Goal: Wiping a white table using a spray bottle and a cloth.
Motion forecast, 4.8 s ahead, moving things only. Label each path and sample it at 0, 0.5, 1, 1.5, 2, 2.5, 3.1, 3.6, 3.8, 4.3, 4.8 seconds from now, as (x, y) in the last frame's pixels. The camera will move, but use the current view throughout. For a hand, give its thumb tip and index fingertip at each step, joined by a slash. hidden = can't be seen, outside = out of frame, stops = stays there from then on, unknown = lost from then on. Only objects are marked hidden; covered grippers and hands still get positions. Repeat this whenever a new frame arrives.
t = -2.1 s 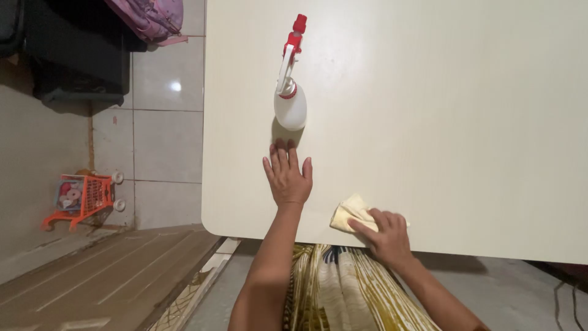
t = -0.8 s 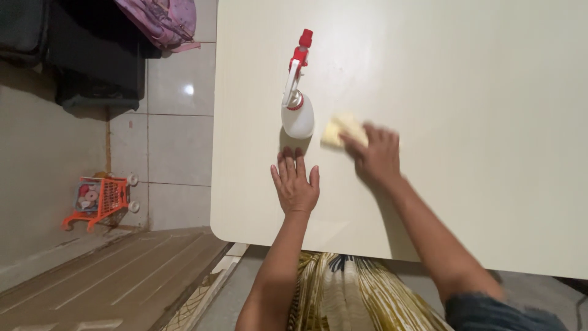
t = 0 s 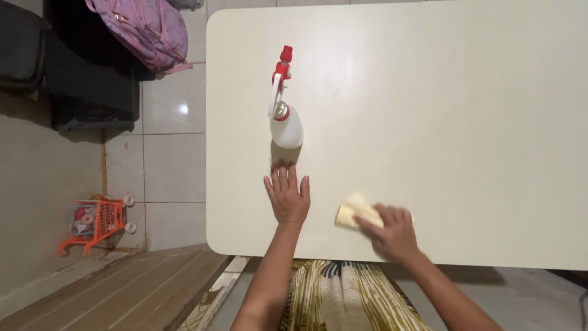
pale yellow cloth: (360, 214) (370, 92) (381, 198) (389, 69) (390, 194) (396, 38) (380, 224) (402, 53) (392, 128) (408, 135) (369, 114)
left hand: (306, 177)/(291, 163) (328, 171)/(327, 158) (344, 155)/(336, 135) (343, 154)/(336, 134) (343, 155)/(336, 134) (344, 156)/(337, 134) (333, 159)/(335, 136) (333, 160)/(335, 136) (334, 159)/(335, 136) (333, 160)/(335, 137) (335, 152)/(330, 134)
right hand: (368, 226)/(356, 220) (369, 110)/(364, 96) (384, 213)/(374, 202) (389, 91)/(382, 77) (392, 208)/(386, 196) (390, 61)/(386, 46) (385, 242)/(374, 231) (399, 74)/(393, 59) (393, 143)/(389, 131) (411, 149)/(405, 137) (367, 129)/(366, 119)

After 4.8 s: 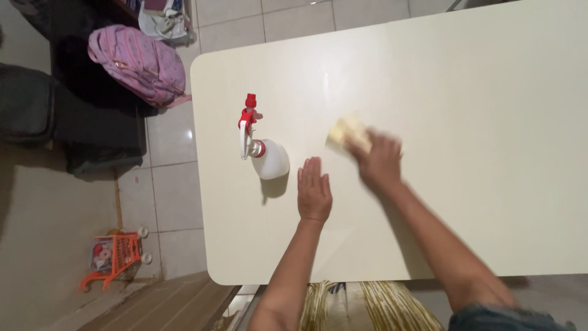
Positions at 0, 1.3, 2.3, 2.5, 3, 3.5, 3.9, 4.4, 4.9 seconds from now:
pale yellow cloth: (352, 136) (347, 119) (373, 169) (374, 242) (347, 113) (350, 262) (345, 134) (357, 254) (350, 121)
left hand: (325, 175)/(317, 158) (335, 138)/(340, 117) (359, 187)/(381, 166) (378, 267)/(386, 243) (356, 126)/(355, 111) (357, 276)/(362, 258) (352, 148)/(353, 132) (360, 266)/(368, 249) (357, 137)/(358, 119)
right hand: (352, 151)/(350, 140) (401, 166)/(412, 147) stops

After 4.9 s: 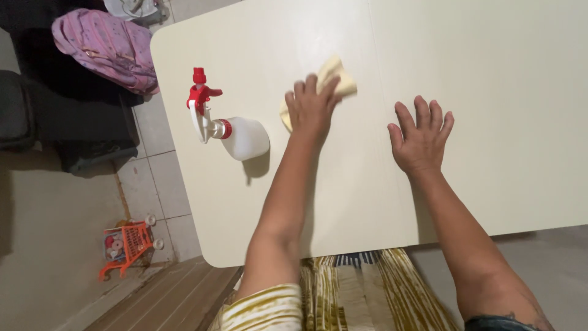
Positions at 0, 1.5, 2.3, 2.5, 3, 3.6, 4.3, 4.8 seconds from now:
pale yellow cloth: (329, 83) (367, 211) (374, 213) (366, 178) (351, 133) (321, 69) (350, 162) (355, 144)
left hand: (339, 99)/(338, 79) (361, 223)/(380, 213) (366, 225)/(389, 213) (356, 191)/(380, 181) (352, 148)/(360, 129) (330, 86)/(327, 67) (344, 175)/(361, 162) (355, 162)/(363, 142)

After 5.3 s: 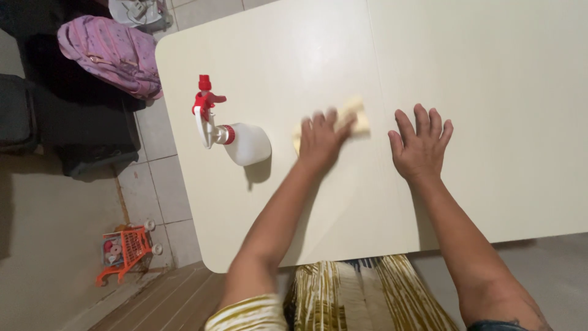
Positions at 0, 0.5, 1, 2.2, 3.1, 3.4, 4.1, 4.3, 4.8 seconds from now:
pale yellow cloth: (344, 120) (372, 198) (327, 71) (366, 152) (360, 164) (357, 181) (363, 217) (352, 188) (350, 129)
left hand: (343, 135)/(353, 119) (364, 214)/(384, 198) (338, 85)/(334, 68) (361, 172)/(379, 152) (354, 180)/(373, 164) (350, 194)/(371, 184) (362, 231)/(380, 218) (344, 198)/(368, 190) (353, 141)/(363, 123)

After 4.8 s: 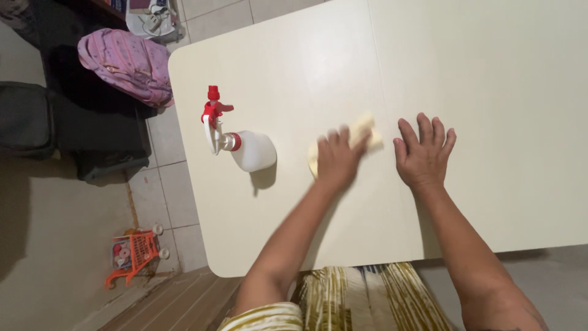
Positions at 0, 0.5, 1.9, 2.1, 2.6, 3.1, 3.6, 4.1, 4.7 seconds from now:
pale yellow cloth: (356, 139) (339, 129) (375, 49) (375, 44) (418, 161) (462, 63) (456, 90) (482, 135) (485, 142)
white spray bottle with red nozzle: (241, 143) (241, 143) (241, 143) (241, 143) (241, 143) (241, 143) (241, 143) (241, 143) (266, 158)
left hand: (358, 150)/(368, 133) (336, 143)/(350, 129) (342, 155)/(331, 134) (342, 155)/(331, 134) (342, 154)/(331, 134) (341, 153)/(331, 134) (339, 153)/(330, 136) (250, 165)/(220, 169) (261, 129)/(243, 108)
right hand: (398, 142)/(402, 124) (397, 142)/(402, 125) (372, 68)/(375, 43) (374, 64)/(375, 42) (411, 181)/(416, 159) (459, 83)/(461, 60) (451, 98)/(475, 97) (469, 150)/(483, 136) (473, 166)/(479, 145)

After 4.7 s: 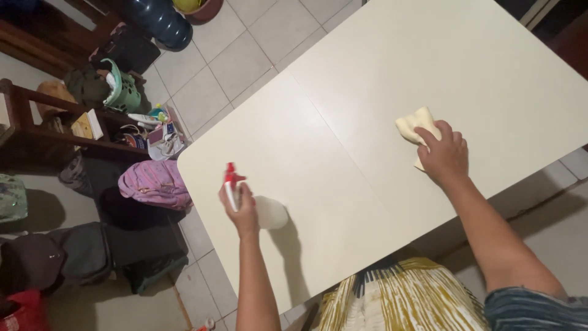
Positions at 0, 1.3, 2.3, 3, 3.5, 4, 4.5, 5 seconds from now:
pale yellow cloth: (418, 129) (416, 132) (357, 107) (338, 107) (415, 34) (439, 22) (299, 97) (500, 105)
white spray bottle with red nozzle: (254, 204) (272, 178) (274, 172) stops
left hand: (244, 185)/(227, 175) (280, 169)/(248, 156) (349, 173)/(335, 160) (351, 178)/(336, 164) (352, 178)/(337, 163) (354, 179)/(338, 165) (353, 181)/(336, 167) (346, 197)/(329, 184)
right hand: (420, 149)/(415, 132) (420, 150)/(417, 132) (360, 118)/(368, 108) (347, 124)/(341, 114) (412, 41)/(430, 35) (440, 36)/(444, 23) (310, 106)/(301, 101) (508, 120)/(500, 108)

